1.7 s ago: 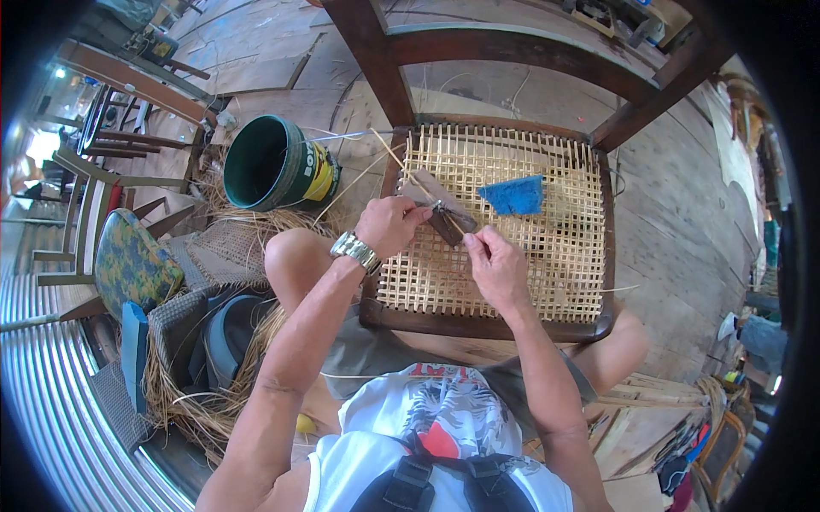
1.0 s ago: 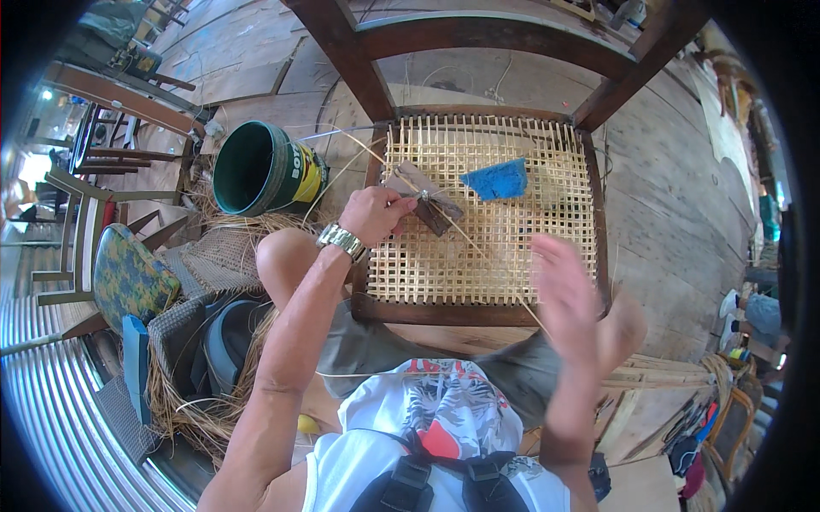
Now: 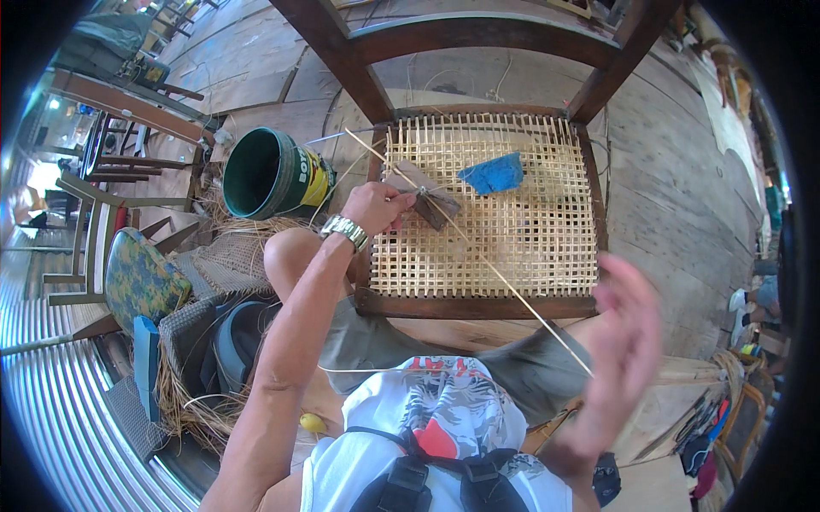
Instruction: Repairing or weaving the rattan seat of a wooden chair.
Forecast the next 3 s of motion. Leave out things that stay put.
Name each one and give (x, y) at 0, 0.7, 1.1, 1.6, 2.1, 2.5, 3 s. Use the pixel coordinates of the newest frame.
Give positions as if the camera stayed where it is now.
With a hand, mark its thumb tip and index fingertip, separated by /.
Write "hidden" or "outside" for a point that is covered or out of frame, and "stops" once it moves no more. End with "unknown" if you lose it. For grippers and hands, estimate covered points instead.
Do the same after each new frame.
long thin rattan strip: (500, 276) (494, 266) (475, 230) (439, 210) (545, 353) (623, 285) (654, 320)
small metal knife: (409, 193) (411, 193) (417, 192) (413, 193) (409, 192) (380, 203) (459, 120)
left hand: (411, 198)/(401, 211) (413, 198)/(401, 213) (419, 197)/(407, 213) (416, 200)/(404, 213) (412, 197)/(403, 210) (402, 215)/(394, 226) (456, 149)/(441, 150)
right hand: (595, 315)/(626, 265) (546, 330)/(549, 344) (556, 297)/(562, 238) (451, 220)/(459, 231) (594, 386)/(596, 399) (655, 326)/(651, 331) (749, 389)/(749, 381)

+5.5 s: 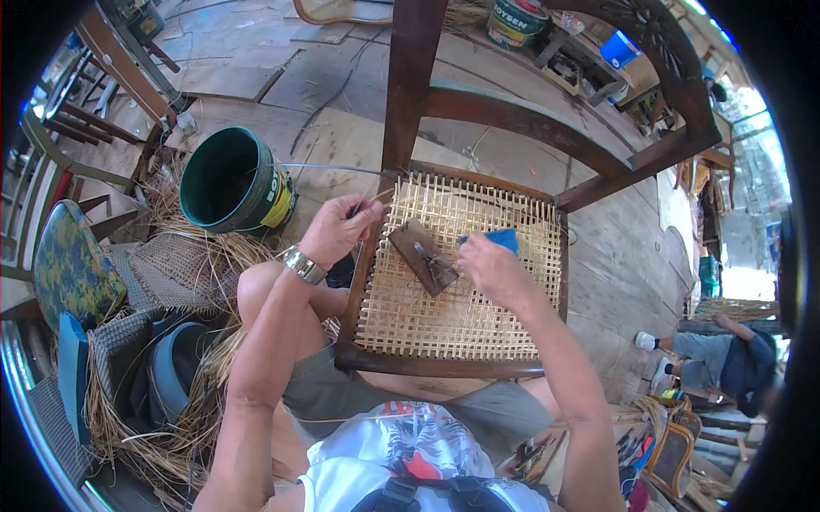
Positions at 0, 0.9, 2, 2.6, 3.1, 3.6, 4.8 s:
long thin rattan strip: (416, 220) (462, 321) hidden hidden (552, 316) hidden (485, 315)
small metal knife: (360, 207) (380, 285) hidden hidden (479, 291) hidden hidden
left hand: (381, 207)/(374, 224) (392, 299)/(392, 298) (444, 264)/(443, 259) (237, 123)/(228, 101) (490, 307)/(491, 304) (475, 309)/(480, 293) (427, 263)/(429, 247)
right hand: (467, 263)/(462, 258) (501, 360)/(504, 358) (539, 361)/(586, 335) (515, 367)/(513, 366) (515, 340)/(529, 319) (505, 339)/(513, 329) (519, 360)/(516, 353)

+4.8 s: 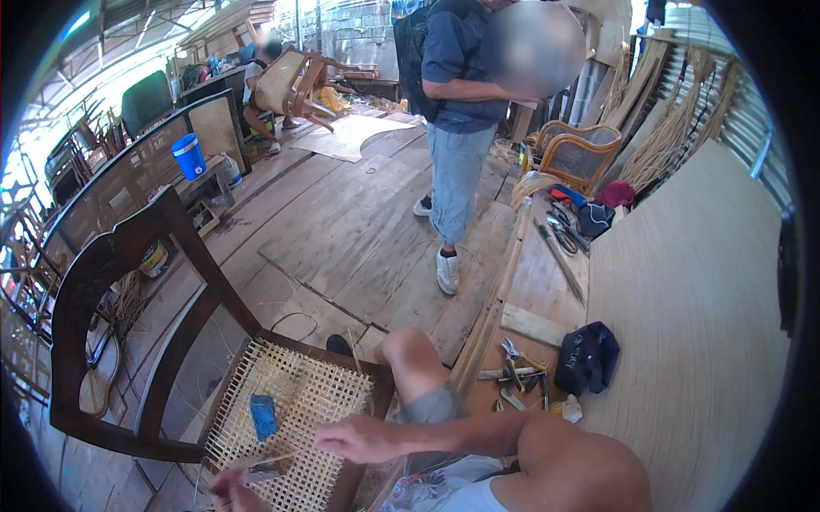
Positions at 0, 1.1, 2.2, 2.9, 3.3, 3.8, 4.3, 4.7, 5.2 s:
long thin rattan strip: (279, 458) hidden (268, 475) (370, 436) (369, 424) (396, 442) (357, 439) (396, 448) (383, 457)
yellow and black handled snips: (514, 362) (514, 362) (514, 362) (514, 362) (513, 354) (490, 354) (370, 442) (466, 338) hidden
small metal knife: hidden hidden (239, 493) (297, 432) (353, 446) (346, 454) (349, 464) (346, 462) (333, 492)
left hand: (233, 482)/(229, 474) (231, 475)/(230, 474) (254, 478)/(254, 473) (321, 423)/(318, 413) (379, 442)/(376, 434) (364, 443)/(366, 438) (367, 451)/(370, 447) (363, 450)/(366, 447) (347, 475)/(348, 477)
right hand: (323, 442)/(323, 439) (310, 377)/(302, 354) (296, 467)/(292, 464) (527, 393)/(541, 373) (515, 377)/(531, 353) (499, 359)/(487, 348) (387, 455)/(372, 445) (465, 342)/(466, 337) (469, 319)/(474, 306)

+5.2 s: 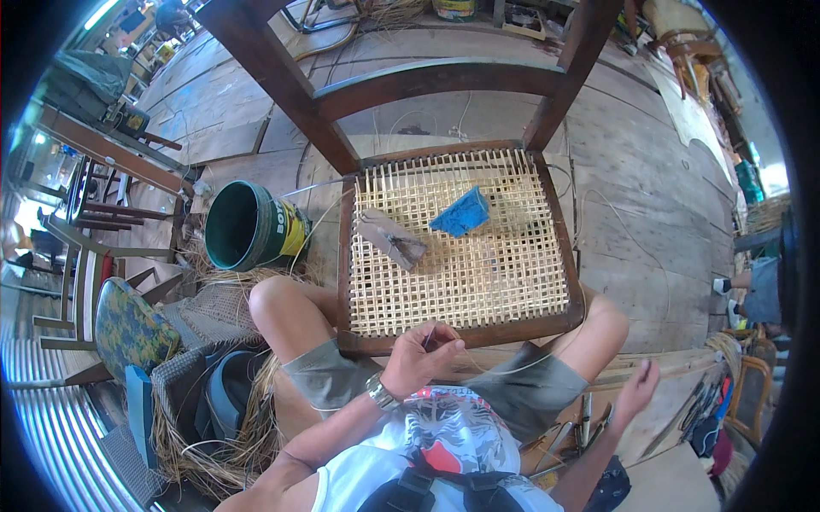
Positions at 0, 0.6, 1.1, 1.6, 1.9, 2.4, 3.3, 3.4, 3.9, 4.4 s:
long thin rattan strip: (500, 371) (399, 327) (670, 289) (625, 250) (638, 267) (624, 264) (630, 263) (632, 260) (638, 261) (641, 259)
wooden block with sizing blades: (392, 239) (392, 239) (390, 244) (292, 417) (309, 421) stops
blue sponge: (461, 214) (461, 214) (461, 214) (461, 214) (461, 214) (468, 205) (457, 136) (482, 142) (354, 198) (275, 391)
small metal knife: (428, 338) (349, 317) hidden hidden hidden (464, 209) (454, 131) (479, 135) (349, 292) (265, 403)
left hand: (459, 344)/(455, 344) (381, 314)/(378, 309) (364, 255)/(382, 220) (306, 422)/(284, 417) (288, 416)/(269, 414) (459, 228)/(441, 195) (450, 148)/(448, 137) (474, 156)/(472, 147) (357, 216)/(344, 203) (279, 407)/(266, 393)
right hand: (636, 368)/(646, 366) (415, 331)/(423, 307) (661, 314)/(659, 308) (631, 282)/(631, 273) (642, 294)/(641, 285) (629, 296)/(629, 287) (633, 294)/(634, 286) (635, 294)/(635, 286) (638, 293)/(639, 285) (645, 287)/(647, 280)

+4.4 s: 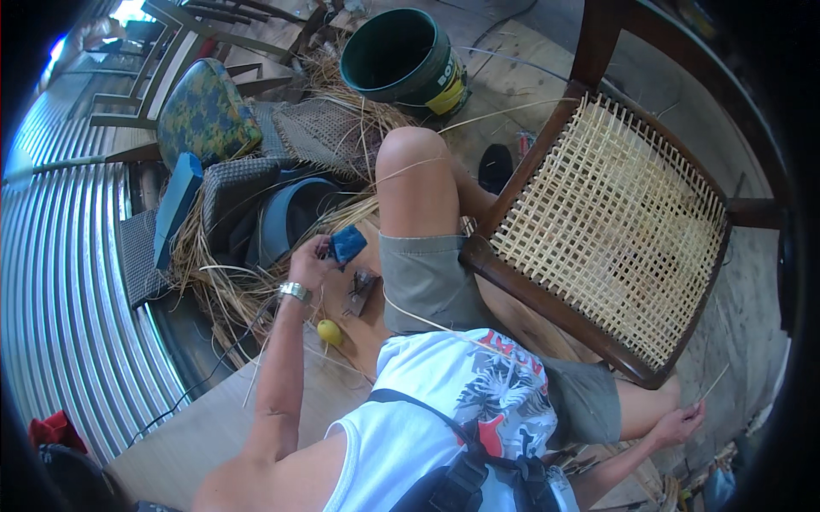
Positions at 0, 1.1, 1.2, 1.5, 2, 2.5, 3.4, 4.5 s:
long thin rattan strip: (714, 384) (615, 240) (617, 239) (623, 219) (638, 230) (677, 263) (654, 257) (675, 355)
small metal knife: (328, 250) (492, 122) (476, 112) (441, 74) hidden hidden (431, 58) (513, 78)
left hand: (342, 261)/(336, 239) (517, 126)/(520, 148) (501, 115)/(503, 138) (466, 67)/(473, 95) (396, 42)/(397, 60) (596, 189)/(602, 189) (447, 63)/(444, 88) (521, 82)/(523, 103)
right hand: (698, 408)/(703, 403) (673, 334)/(672, 334) (679, 340)/(678, 340) (704, 349)/(703, 351) (713, 369)/(712, 371) (726, 322)/(737, 305) (711, 361)/(710, 364) (698, 460)/(698, 460)

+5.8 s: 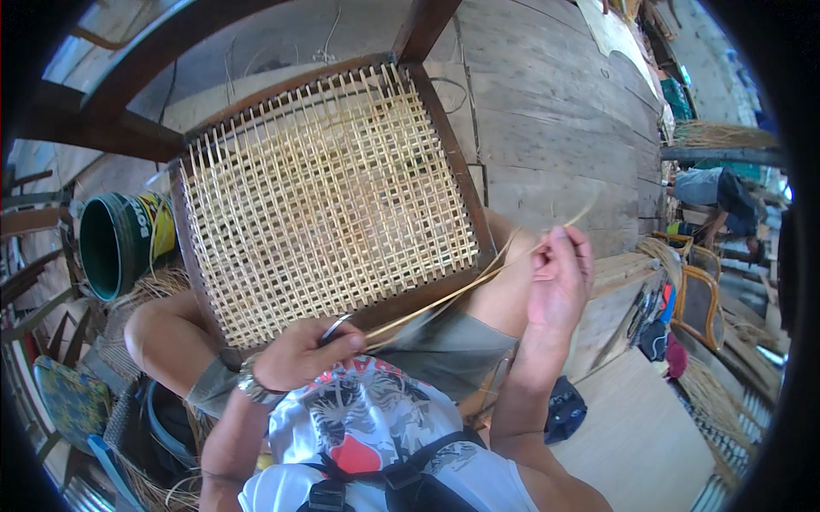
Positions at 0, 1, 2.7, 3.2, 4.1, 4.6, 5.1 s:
wooden chair with woven rattan seat: (323, 198) (323, 198) (323, 198) (323, 198) (333, 185) (322, 203) (325, 197)
long thin rattan strip: (455, 293) (438, 301) (397, 207) (370, 229) (473, 135) (482, 160) (450, 109)
small metal knife: (334, 329) (344, 337) (363, 215) (312, 228) (206, 238) (173, 242) (347, 165)
left hand: (360, 340)/(362, 352) (356, 324)/(361, 286) (365, 219)/(356, 211) (340, 238)/(326, 235) (194, 219)/(206, 230) (186, 232)/(182, 248) (344, 174)/(343, 187)
right hand: (555, 232)/(558, 228) (573, 182)/(569, 179) (420, 229)/(399, 191) (400, 233)/(402, 217) (452, 144)/(444, 146) (458, 173)/(448, 171) (469, 98)/(465, 105)

